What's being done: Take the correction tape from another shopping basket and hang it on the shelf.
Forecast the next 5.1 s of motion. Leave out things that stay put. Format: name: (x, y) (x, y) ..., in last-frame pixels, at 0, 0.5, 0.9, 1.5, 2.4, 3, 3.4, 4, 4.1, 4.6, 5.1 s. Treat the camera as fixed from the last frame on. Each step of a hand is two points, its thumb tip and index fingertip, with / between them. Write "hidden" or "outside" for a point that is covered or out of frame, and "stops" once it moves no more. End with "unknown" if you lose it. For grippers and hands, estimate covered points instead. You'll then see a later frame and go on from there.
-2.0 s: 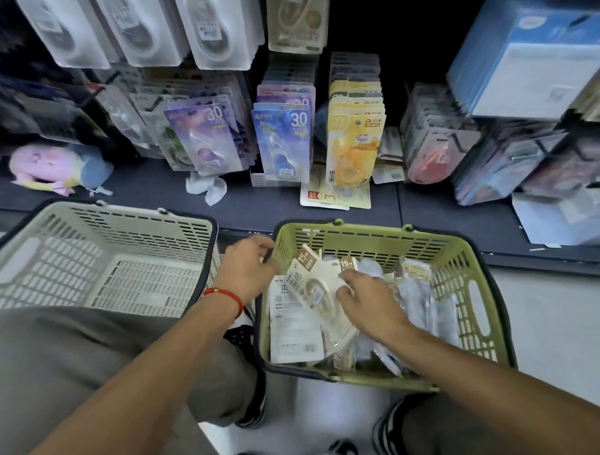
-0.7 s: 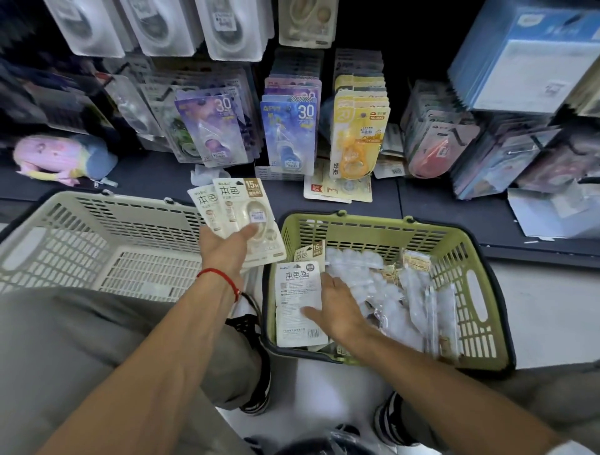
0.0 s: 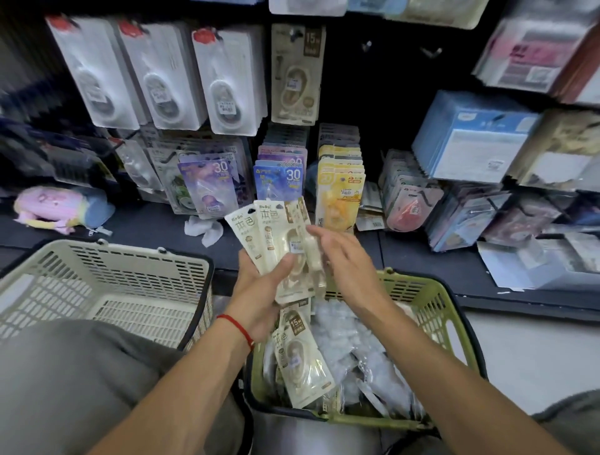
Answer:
beige correction tape pack: (310, 246) (331, 186) (308, 116) (299, 97) (291, 52) hidden hidden hidden hidden hidden hidden
beige correction tape pack: (286, 249) (299, 164) (262, 108) (209, 88) (261, 115) (291, 93) (292, 75) hidden hidden hidden hidden
beige correction tape pack: (249, 235) (264, 146) (227, 95) (159, 69) (208, 93) (202, 93) (225, 91) (293, 97) (292, 98) (296, 81) (295, 98)
left hand: (294, 257)/(274, 241) (314, 194)/(287, 152) (301, 135)/(260, 99) (230, 109)/(173, 65) (270, 128)/(228, 88) (214, 103)/(197, 79) (236, 101)/(211, 86) (270, 128)/(256, 95) (270, 129)/(257, 97) (255, 154)/(247, 100) (261, 180)/(270, 151)
right hand: (323, 235)/(306, 225) (319, 181)/(339, 171) (313, 95)/(316, 103) (308, 83)/(314, 83) (267, 111)/(276, 108) (293, 84)/(308, 77) (293, 107)/(312, 96) (294, 83)/(305, 81) (293, 88)/(304, 87) (292, 132)/(281, 93) (309, 164)/(296, 134)

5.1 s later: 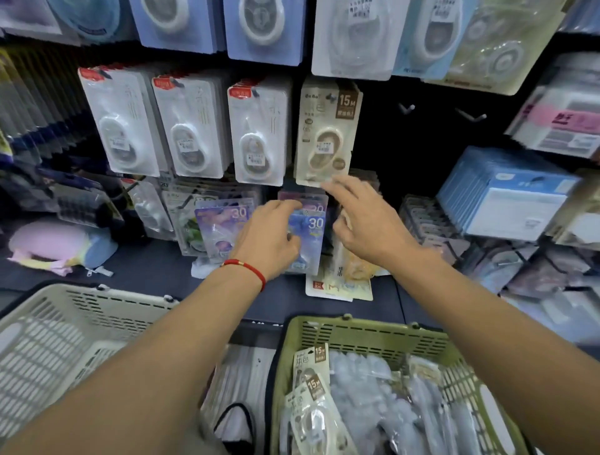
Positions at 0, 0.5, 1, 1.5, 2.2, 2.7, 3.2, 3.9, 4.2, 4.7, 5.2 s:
beige correction tape pack: (317, 417) (333, 444) (336, 446) (324, 363) (271, 359) (302, 230) (247, 143) (251, 136) (315, 148) (330, 148) (323, 140)
beige correction tape pack: (311, 362) (311, 362) (311, 362) (311, 362) (340, 371) (336, 243) (341, 149) (325, 141) (325, 141) hidden hidden
left hand: (288, 234)/(297, 201) (301, 397)/(312, 377) (299, 381)/(304, 362) (315, 371)/(305, 362) (264, 356)/(255, 347) (330, 250)/(306, 238) (255, 150)/(237, 146) (255, 156)/(234, 142) (300, 183)/(280, 137) (301, 191)/(297, 154) (278, 208)/(276, 162)
right hand: (340, 217)/(326, 185) (328, 426)/(345, 407) (323, 433)/(341, 409) (323, 354)/(323, 345) (357, 372)/(349, 368) (350, 236)/(344, 240) (351, 140)/(354, 142) (333, 152)/(355, 142) (310, 169)/(326, 152) (329, 167)/(347, 147) (326, 207)/(314, 172)

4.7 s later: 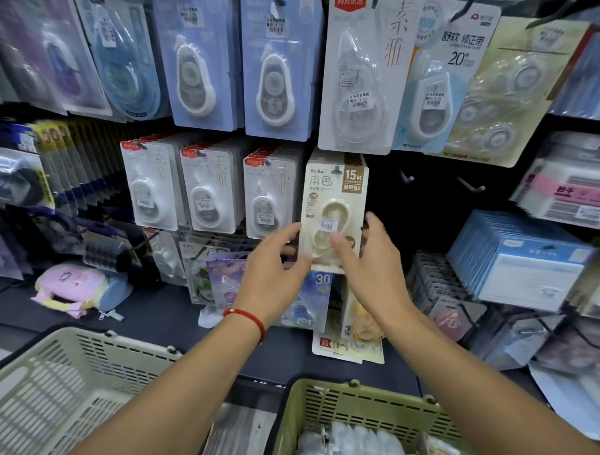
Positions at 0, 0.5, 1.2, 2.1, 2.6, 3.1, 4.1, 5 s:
beige correction tape pack: (333, 216) (328, 206) (332, 185) stops
green shopping basket: (375, 422) (375, 422) outside outside outside stops
clear correction tape multipack: hidden hidden hidden hidden hidden outside outside (477, 447)
clear correction tape multipack: hidden hidden hidden hidden hidden hidden outside (410, 444)
clear correction tape multipack: hidden hidden hidden hidden outside outside outside (388, 435)
left hand: (305, 253)/(303, 218) (284, 267)/(285, 223) outside/(291, 414) outside/(337, 445) outside outside outside (433, 447)/(408, 429)
right hand: (332, 232)/(351, 212) (330, 268)/(320, 234) outside outside outside outside outside (481, 423)/(472, 416)

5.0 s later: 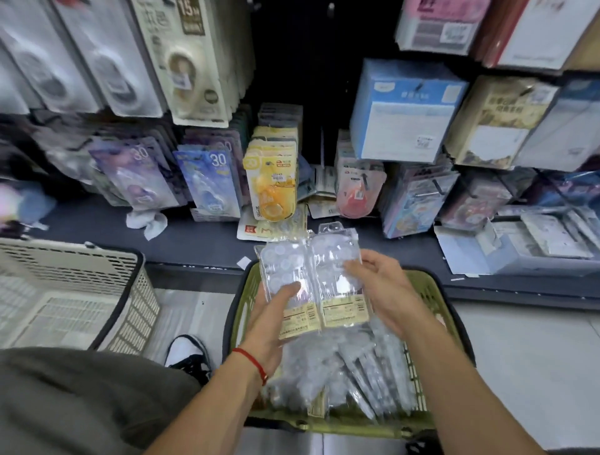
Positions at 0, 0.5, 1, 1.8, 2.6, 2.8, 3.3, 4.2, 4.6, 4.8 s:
clear correction tape multipack: (337, 279) (264, 146) (264, 78) (258, 71) (255, 22) hidden hidden hidden hidden hidden
clear correction tape multipack: (289, 286) (210, 150) (157, 100) (154, 85) (224, 87) (266, 78) (264, 79) hidden hidden hidden
clear correction tape multipack: hidden hidden hidden hidden (180, 83) (191, 91) (170, 86) (258, 81) (258, 66) (258, 66)
clear correction tape multipack: (270, 281) (197, 153) (197, 113) (201, 100) (170, 88) (170, 96) (149, 90) (184, 99) (195, 97) (238, 107)
left hand: (303, 284)/(293, 277) (229, 134)/(205, 124) (166, 90)/(124, 75) (162, 67)/(141, 68) (187, 50)/(172, 69) (185, 73)/(166, 73) (158, 66)/(131, 63) (175, 90)/(162, 79) (186, 105)/(169, 67) (227, 111)/(208, 72)
right hand: (345, 262)/(340, 259) (271, 123)/(270, 129) (274, 56)/(280, 69) (269, 68)/(289, 59) (243, 106)/(252, 93) (277, 89)/(277, 79) (273, 86)/(271, 73) (268, 72)/(269, 83) (262, 90)/(274, 72) (240, 89)/(243, 94)

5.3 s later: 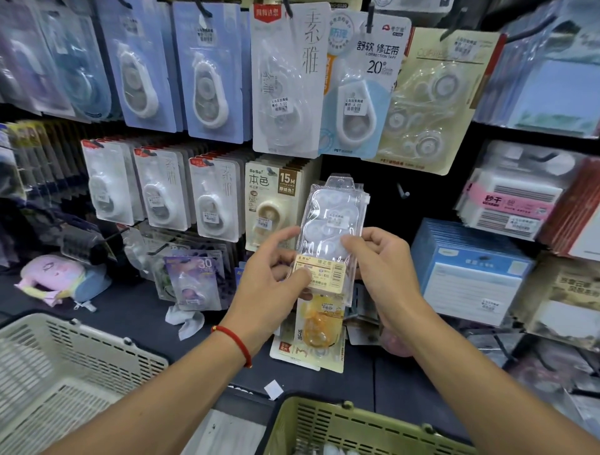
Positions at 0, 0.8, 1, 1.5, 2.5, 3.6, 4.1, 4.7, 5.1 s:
clear correction tape multipack: (329, 239) (337, 208) (343, 195) (343, 176) stops
clear correction tape multipack: hidden hidden hidden hidden hidden hidden outside outside (355, 414)
clear correction tape multipack: hidden hidden hidden hidden hidden outside outside outside (302, 427)
clear correction tape multipack: hidden hidden hidden hidden (362, 454) (287, 445) outside outside (280, 419)
clear correction tape multipack: hidden hidden hidden hidden outside (270, 437) outside (270, 450) (274, 412)
left hand: (305, 271)/(304, 229) (273, 278)/(284, 221) (271, 279)/(285, 227) (268, 380)/(290, 349) outside (274, 426)/(268, 430) outside outside/(275, 450) (312, 430)/(284, 412)
right hand: (343, 233)/(341, 246) (326, 250)/(325, 217) (332, 240)/(330, 199) (360, 355)/(352, 350) outside/(379, 437) outside outside outside outside/(363, 414)

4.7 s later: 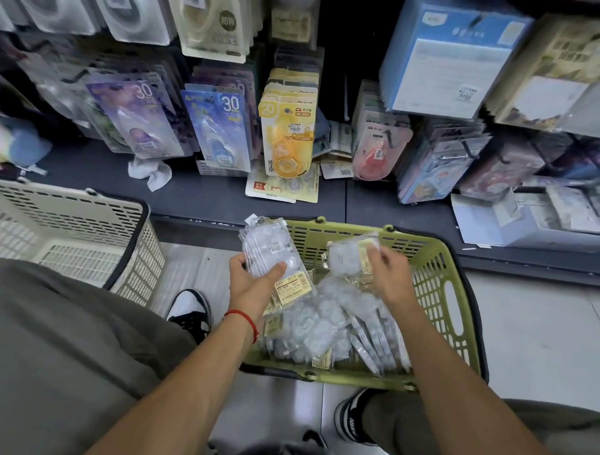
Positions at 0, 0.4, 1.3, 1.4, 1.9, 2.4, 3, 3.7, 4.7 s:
clear correction tape multipack: (353, 256) (324, 213) outside outside (289, 0) outside hidden hidden hidden
clear correction tape multipack: (278, 261) (276, 229) (198, 6) outside outside (207, 2) outside outside hidden
clear correction tape multipack: (261, 258) (257, 228) outside outside outside outside (192, 14) (219, 12) outside
clear correction tape multipack: (253, 255) (250, 223) outside outside outside outside (168, 9) outside (205, 15)
left hand: (284, 264)/(258, 255) (286, 230)/(260, 224) (213, 11)/outside (202, 3)/outside outside (218, 4)/outside (199, 4)/outside (228, 14)/outside (211, 22)/outside
right hand: (370, 245)/(368, 263) (329, 245)/(332, 216) outside outside outside (229, 0)/outside outside (230, 11)/(243, 34) (270, 6)/outside

